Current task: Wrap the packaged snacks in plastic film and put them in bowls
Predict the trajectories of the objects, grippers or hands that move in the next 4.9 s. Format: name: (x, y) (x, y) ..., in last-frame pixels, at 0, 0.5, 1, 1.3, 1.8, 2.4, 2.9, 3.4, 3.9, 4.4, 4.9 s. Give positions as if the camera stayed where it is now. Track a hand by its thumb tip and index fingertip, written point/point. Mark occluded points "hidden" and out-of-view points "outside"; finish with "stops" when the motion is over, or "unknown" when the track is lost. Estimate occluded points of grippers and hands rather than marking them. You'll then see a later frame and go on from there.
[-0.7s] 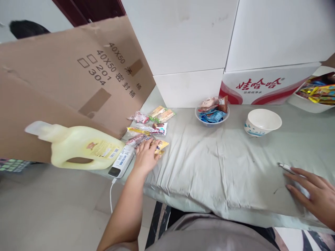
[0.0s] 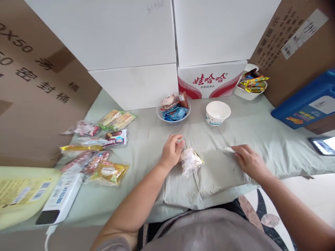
yellow snack packet bundle: (191, 160) (191, 161) (191, 160) (194, 160) (192, 144) (188, 146) (192, 148) (186, 147) (183, 148) (180, 152) (187, 170)
white pen-shaped cutter: (236, 152) (205, 156) (235, 151) stops
clear plastic film: (190, 160) (190, 161) (190, 159) (195, 159) (190, 144) (189, 146) (188, 153) (189, 147) (177, 151) (174, 155) (180, 163)
left hand: (184, 140)/(184, 139) (190, 156)/(190, 151) (191, 154)/(190, 155) (193, 157)/(192, 152) (164, 138)/(164, 139) (172, 148)/(173, 150) (171, 142)/(168, 149) (182, 153)/(183, 142) (166, 135)/(166, 137) (172, 143)/(177, 142) (178, 150)/(183, 145)
right hand: (236, 152)/(231, 148) (208, 156)/(199, 153) (201, 162)/(200, 146) (204, 156)/(199, 157) (234, 145)/(230, 146) (211, 149)/(206, 149) (216, 142)/(213, 142) (200, 158)/(198, 154) (188, 156)/(186, 143) (181, 142)/(178, 140) (192, 172)/(185, 163)

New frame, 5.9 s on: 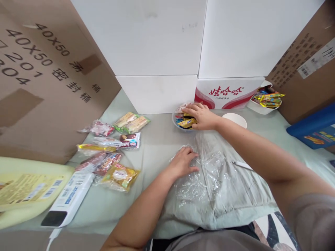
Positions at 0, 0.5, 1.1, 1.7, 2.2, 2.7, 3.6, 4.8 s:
clear plastic film: (199, 174) (195, 171) (204, 169) (206, 181) (204, 182) (194, 175) (193, 177) (194, 171)
left hand: (198, 171)/(198, 156) (195, 166)/(195, 151) (196, 191)/(196, 185) (177, 187)/(177, 190) (179, 200)/(180, 205) (165, 167)/(164, 162) (177, 181)/(175, 162) (177, 165)/(177, 156)
right hand: (192, 126)/(181, 111) (204, 173)/(197, 157) (235, 205)/(230, 189) (240, 187)/(234, 186) (233, 178)/(228, 178) (217, 162)/(217, 163) (210, 191)/(207, 167) (211, 179)/(210, 162)

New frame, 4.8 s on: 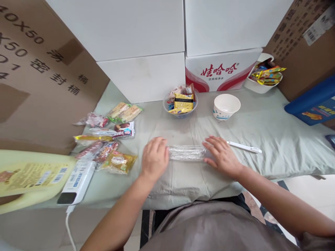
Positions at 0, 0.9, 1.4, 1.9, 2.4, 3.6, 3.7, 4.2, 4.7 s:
clear plastic film: (186, 153) (205, 177) (195, 157) (195, 156) (197, 157) (194, 150) (193, 148) (197, 147) (219, 111)
left hand: (170, 149)/(170, 141) (198, 176)/(202, 170) (189, 174)/(195, 160) (190, 165)/(194, 159) (192, 149)/(196, 146) (188, 150)/(195, 136) (186, 147)/(192, 134) (192, 151)/(192, 144) (190, 151)/(191, 143)
right hand: (202, 160)/(202, 144) (224, 202)/(216, 207) (193, 145)/(189, 139) (194, 142)/(190, 140) (203, 155)/(201, 146) (198, 144)/(197, 143) (197, 141)/(197, 142) (205, 135)/(202, 133) (223, 113)/(216, 112)

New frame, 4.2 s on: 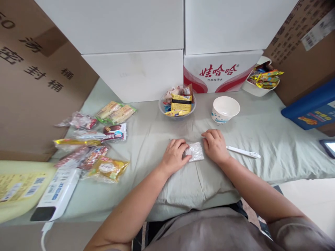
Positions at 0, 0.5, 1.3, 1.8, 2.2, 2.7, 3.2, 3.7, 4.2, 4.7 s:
green-edged snack bar bundle: (122, 114) (122, 114) (122, 114) (133, 112) (168, 141) (194, 153) (195, 152) (192, 151) (194, 151) (195, 152)
white pen-shaped cutter: (243, 152) (243, 152) (243, 152) (233, 152) (235, 151) (234, 151) (209, 154) (240, 156) stops
clear plastic film: (195, 151) (218, 115) hidden hidden hidden hidden hidden hidden hidden hidden
clear plastic film: (122, 114) (122, 114) (122, 114) (133, 112) (168, 141) (194, 153) (195, 152) (191, 149) (197, 150) (196, 160)
left hand: (190, 156)/(189, 148) (187, 156)/(189, 147) (177, 145)/(180, 140) (135, 118)/(130, 110) (163, 152)/(164, 143) (183, 141)/(183, 138) (189, 160)/(188, 148) (179, 142)/(177, 145) (179, 144)/(172, 152) (188, 163)/(193, 149)
right hand: (203, 139)/(200, 137) (223, 116)/(216, 116) (214, 147)/(213, 143) (233, 155)/(233, 145) (235, 154)/(234, 146) (236, 154)/(232, 148) (210, 157)/(206, 150) (200, 160)/(202, 141) (233, 139)/(230, 135) (206, 169)/(209, 170)

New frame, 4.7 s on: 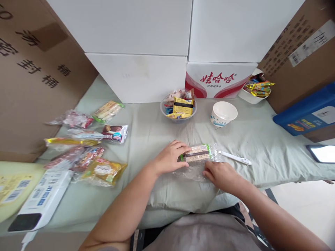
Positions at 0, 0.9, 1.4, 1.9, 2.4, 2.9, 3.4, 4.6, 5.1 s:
green-edged snack bar bundle: (195, 154) (191, 157) (199, 132) (175, 104) (182, 106) stops
clear plastic film: (196, 162) (192, 169) (193, 172) (199, 171) (185, 161) (191, 164) (185, 171) (193, 165) (188, 153)
left hand: (189, 165)/(193, 151) (190, 162)/(190, 150) (188, 153)/(189, 143) (187, 157)/(188, 150) (178, 149)/(178, 143) (172, 197)/(174, 184) (165, 199)/(168, 204) (164, 182)/(163, 187) (165, 145)/(164, 145)
right hand: (205, 171)/(208, 172) (198, 168)/(191, 152) (208, 139)/(199, 125) (175, 107)/(174, 96) (196, 157)/(191, 146) (220, 191)/(213, 175) (205, 190)/(198, 175) (217, 164)/(216, 167) (212, 143)/(212, 137)

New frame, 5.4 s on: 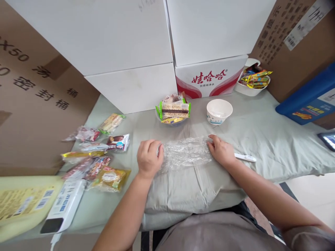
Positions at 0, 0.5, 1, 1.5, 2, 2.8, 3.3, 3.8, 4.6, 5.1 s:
clear plastic film: (185, 153) (195, 151) (188, 156) (188, 152) (189, 151) (205, 179) (196, 158) (196, 159) (193, 154) (195, 158)
left hand: (163, 146)/(162, 143) (186, 165)/(187, 148) (160, 178)/(162, 165) (155, 157)/(156, 157) (182, 158)/(180, 143) (205, 188)/(210, 180) (188, 178)/(192, 170) (183, 149)/(190, 150) (195, 174)/(198, 156) (188, 156)/(189, 155)
right hand: (209, 143)/(209, 137) (213, 139)/(213, 130) (219, 170)/(215, 157) (221, 147)/(217, 146) (198, 160)/(195, 143) (231, 210)/(223, 215) (193, 149)/(188, 142) (193, 148)/(189, 141) (197, 152)/(192, 147) (197, 151)/(191, 147)

